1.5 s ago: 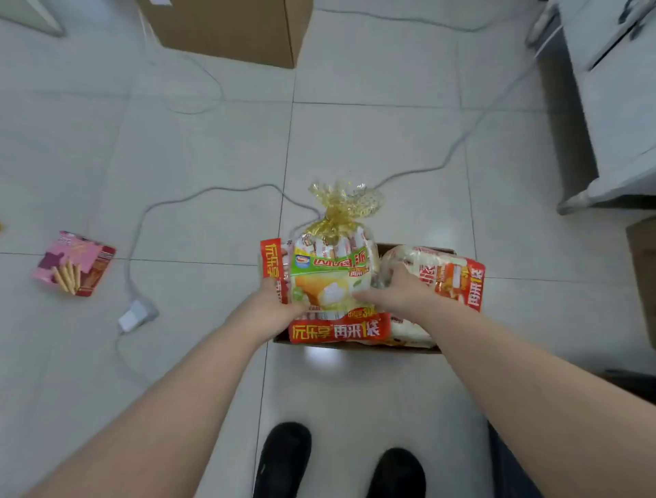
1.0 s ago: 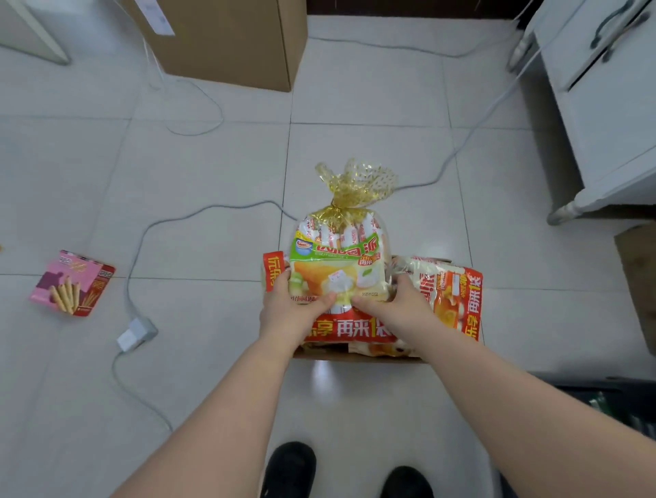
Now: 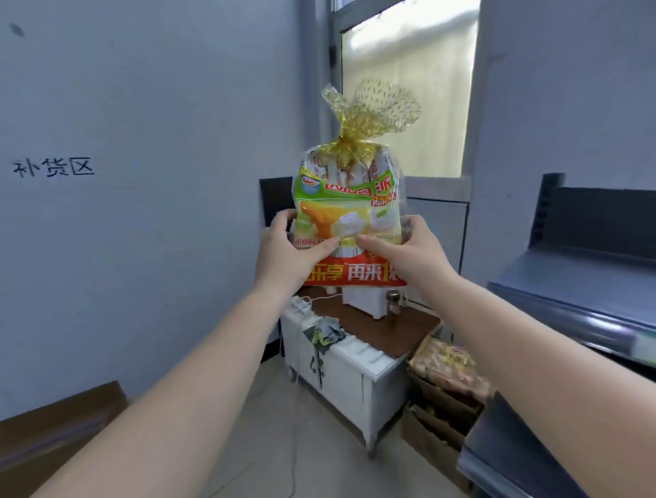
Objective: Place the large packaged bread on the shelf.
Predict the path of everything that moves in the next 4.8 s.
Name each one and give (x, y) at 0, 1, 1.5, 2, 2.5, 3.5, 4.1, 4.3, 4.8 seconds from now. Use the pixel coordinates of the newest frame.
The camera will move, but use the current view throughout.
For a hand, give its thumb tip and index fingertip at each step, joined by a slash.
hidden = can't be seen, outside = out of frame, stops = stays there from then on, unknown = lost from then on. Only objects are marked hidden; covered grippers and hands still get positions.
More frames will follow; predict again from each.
green-label bread bag with gold tie: (348, 213) outside outside outside outside stops
orange-topped bread bag: outside outside outside outside outside outside outside outside (285, 443)
left hand: (340, 235)/(305, 210) outside outside/(655, 211) outside/(647, 190) (471, 265)/(455, 257) outside outside outside (267, 459)/(243, 454)
right hand: (354, 237)/(387, 221) outside outside outside (487, 277)/(480, 260) outside outside outside (287, 434)/(299, 423)

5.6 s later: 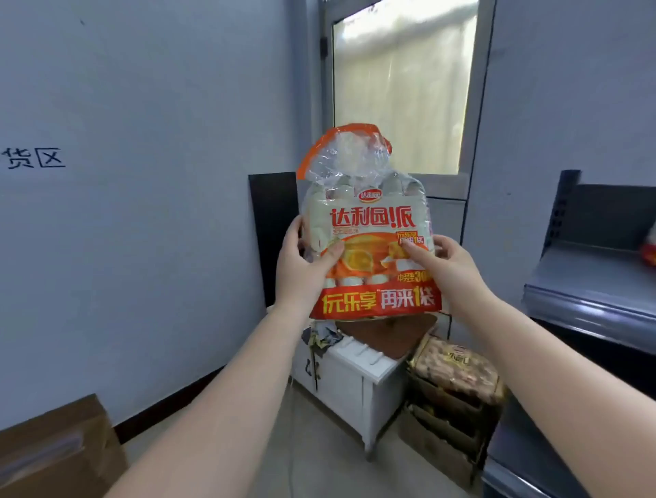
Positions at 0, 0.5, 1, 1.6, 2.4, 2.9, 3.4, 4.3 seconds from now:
orange-topped bread bag: (370, 244) outside outside outside outside hidden hidden hidden
left hand: (343, 236)/(305, 211) (581, 174)/(573, 191) outside outside outside (423, 344)/(407, 329) outside outside
right hand: (402, 240)/(413, 236) outside/(580, 222) outside outside outside (442, 353)/(438, 333) outside outside

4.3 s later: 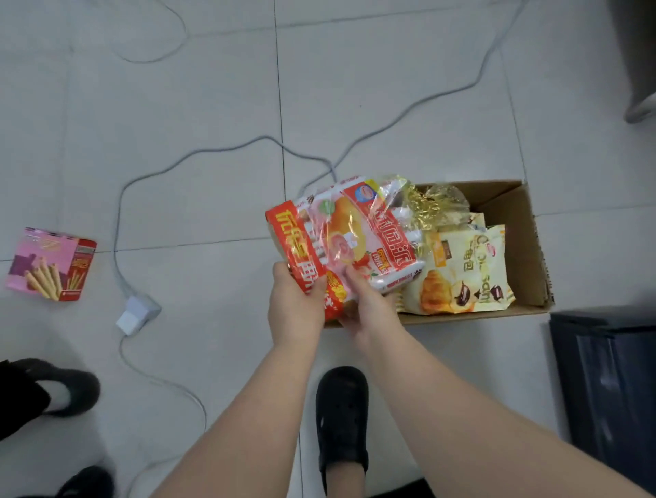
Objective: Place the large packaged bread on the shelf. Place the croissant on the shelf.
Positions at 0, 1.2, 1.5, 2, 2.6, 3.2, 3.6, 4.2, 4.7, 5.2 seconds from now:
yellow croissant pack: (461, 270) (461, 270) (461, 270) (461, 270) (461, 270) (461, 270) (461, 270) (448, 270) (544, 149) hidden

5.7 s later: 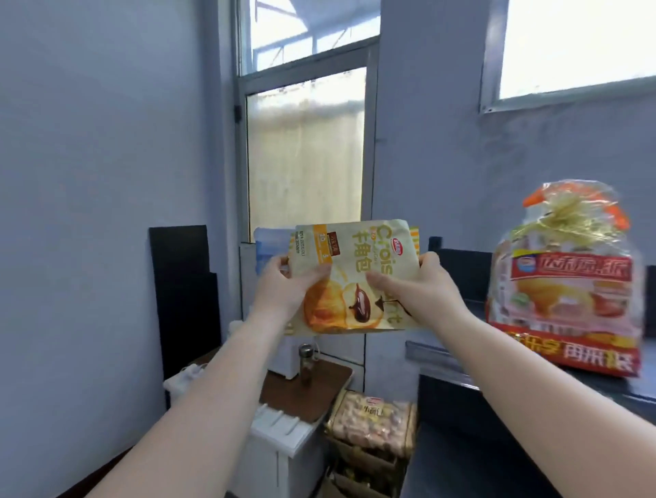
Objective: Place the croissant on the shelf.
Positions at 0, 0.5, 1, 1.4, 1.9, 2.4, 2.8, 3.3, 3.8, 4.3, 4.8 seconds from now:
yellow croissant pack: (354, 277) (646, 257) outside outside outside outside outside outside outside outside outside
left hand: (332, 261)/(303, 255) (596, 237)/(540, 231) outside outside outside outside outside outside outside outside outside
right hand: (366, 272)/(403, 265) outside outside outside outside outside outside outside outside outside outside

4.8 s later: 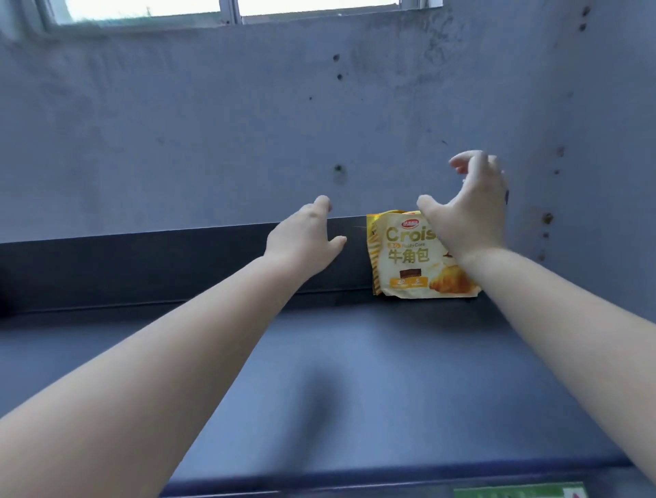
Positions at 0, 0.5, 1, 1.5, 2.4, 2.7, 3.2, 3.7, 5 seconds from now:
left hand: (341, 232)/(324, 209) outside unknown
right hand: (426, 193)/(454, 161) outside unknown

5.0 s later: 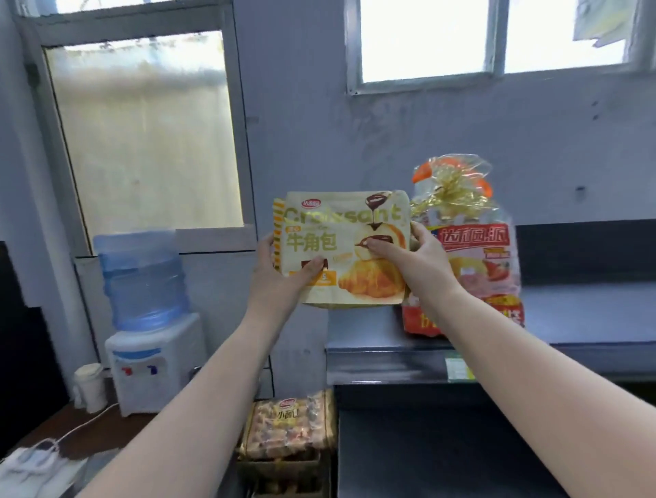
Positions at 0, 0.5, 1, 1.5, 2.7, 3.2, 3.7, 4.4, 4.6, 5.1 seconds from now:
yellow croissant pack: (343, 247) (585, 213) outside outside outside outside outside outside outside hidden
left hand: (323, 258)/(290, 232) (554, 219)/(500, 188) outside outside outside outside outside outside outside (616, 248)/(592, 239)
right hand: (362, 238)/(383, 222) (613, 210)/(628, 200) outside outside outside outside outside outside outside (612, 233)/(589, 227)

